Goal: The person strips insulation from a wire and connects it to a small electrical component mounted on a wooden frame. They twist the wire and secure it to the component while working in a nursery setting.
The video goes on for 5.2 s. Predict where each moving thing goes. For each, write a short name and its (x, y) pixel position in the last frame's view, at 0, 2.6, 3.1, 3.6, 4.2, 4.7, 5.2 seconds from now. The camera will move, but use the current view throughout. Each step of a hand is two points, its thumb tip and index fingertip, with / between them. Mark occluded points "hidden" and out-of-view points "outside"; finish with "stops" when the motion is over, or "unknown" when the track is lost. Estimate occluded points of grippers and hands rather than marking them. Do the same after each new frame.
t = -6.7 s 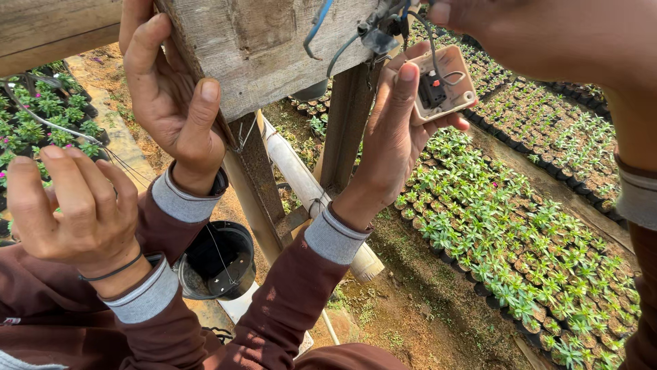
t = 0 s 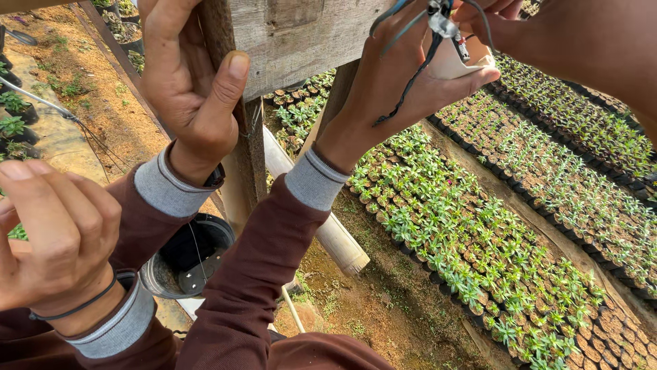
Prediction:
beige plastic switch box: (457, 53) (470, 57) (472, 57) (478, 51) (467, 55) stops
left hand: (242, 62)/outside (243, 69)/outside (246, 73)/outside (261, 74)/outside (248, 64)/outside (258, 65)/outside unknown

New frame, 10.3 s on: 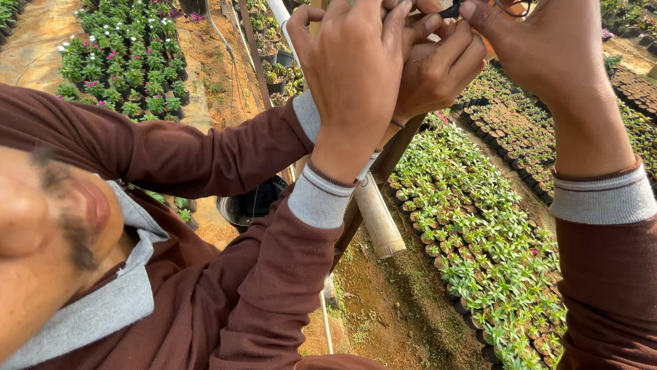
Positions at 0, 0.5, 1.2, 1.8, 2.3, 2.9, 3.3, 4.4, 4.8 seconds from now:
short grey wire: hidden hidden hidden (429, 18) (454, 58) (490, 52) (495, 53) stops
left hand: (405, 2)/(390, 5) (391, 7)/(374, 12) outside/(381, 3) (404, 33)/(404, 21) (427, 98)/(430, 87) (468, 116)/(473, 105) (462, 108)/(472, 93) (486, 53)/(499, 47) (485, 25)/(494, 23)
right hand: (486, 21)/(498, 12) (501, 15)/(511, 4) (503, 15)/(514, 1) (502, 11)/outside (509, 2)/outside (480, 65)/(486, 56) (487, 71)/(495, 59) (491, 75)/(495, 67) (490, 71)/(495, 68)

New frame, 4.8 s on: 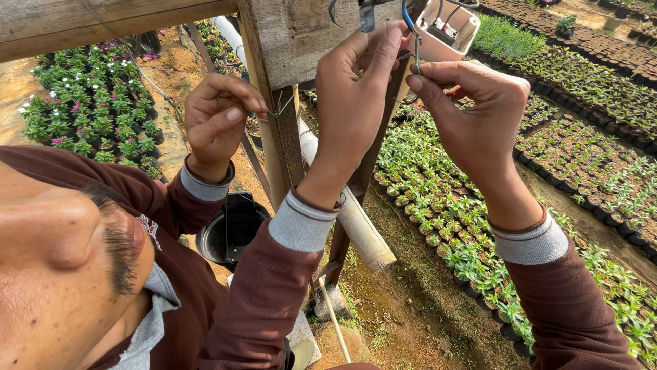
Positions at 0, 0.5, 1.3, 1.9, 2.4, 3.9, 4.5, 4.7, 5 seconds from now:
short grey wire: (417, 64) (441, 39) (420, 76) (465, 81) (428, 135) (351, 230) (332, 248) (320, 267) (321, 273)
left hand: (396, 36)/(407, 31) (406, 24)/(414, 12) (401, 32)/(414, 21) (402, 33)/(412, 20) (393, 34)/(403, 28) (344, 243)/(341, 230) (320, 265)/(314, 255) (326, 273)/(320, 262) (327, 274)/(330, 269)
right hand: (415, 77)/(419, 73) (455, 49)/(448, 43) (425, 83)/(422, 68) (452, 52)/(442, 50) (423, 127)/(414, 122) (367, 222)/(365, 214) (361, 239)/(360, 234) (359, 258)/(359, 253) (363, 274)/(358, 266)

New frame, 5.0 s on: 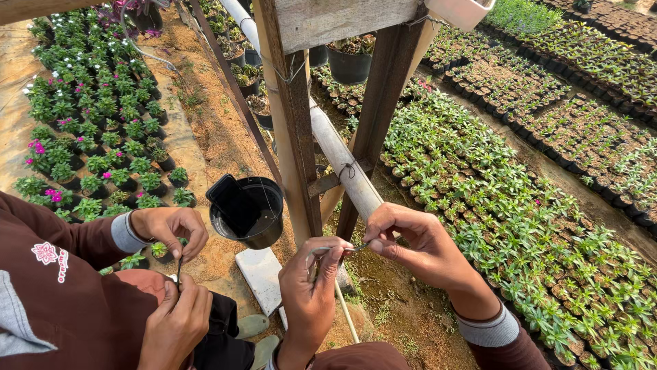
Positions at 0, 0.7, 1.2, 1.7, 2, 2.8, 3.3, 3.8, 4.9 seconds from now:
short grey wire: (334, 249) (326, 247) (331, 248) (331, 247) (326, 245) (315, 245) (320, 248) (320, 244) (300, 233)
left hand: (339, 251)/(342, 246) (330, 246)/(335, 240) (335, 250)/(342, 243) (329, 248)/(340, 240) (323, 246)/(330, 239) (317, 245)/(326, 237) (323, 249)/(330, 245) (293, 239)/(301, 232) (326, 245)/(336, 246)
right hand: (377, 250)/(371, 242) (389, 227)/(388, 215) (377, 231)/(375, 224) (386, 233)/(382, 231) (380, 236)/(381, 225) (357, 240)/(358, 233) (364, 243)/(357, 237) (359, 242)/(359, 234) (349, 252)/(353, 242)

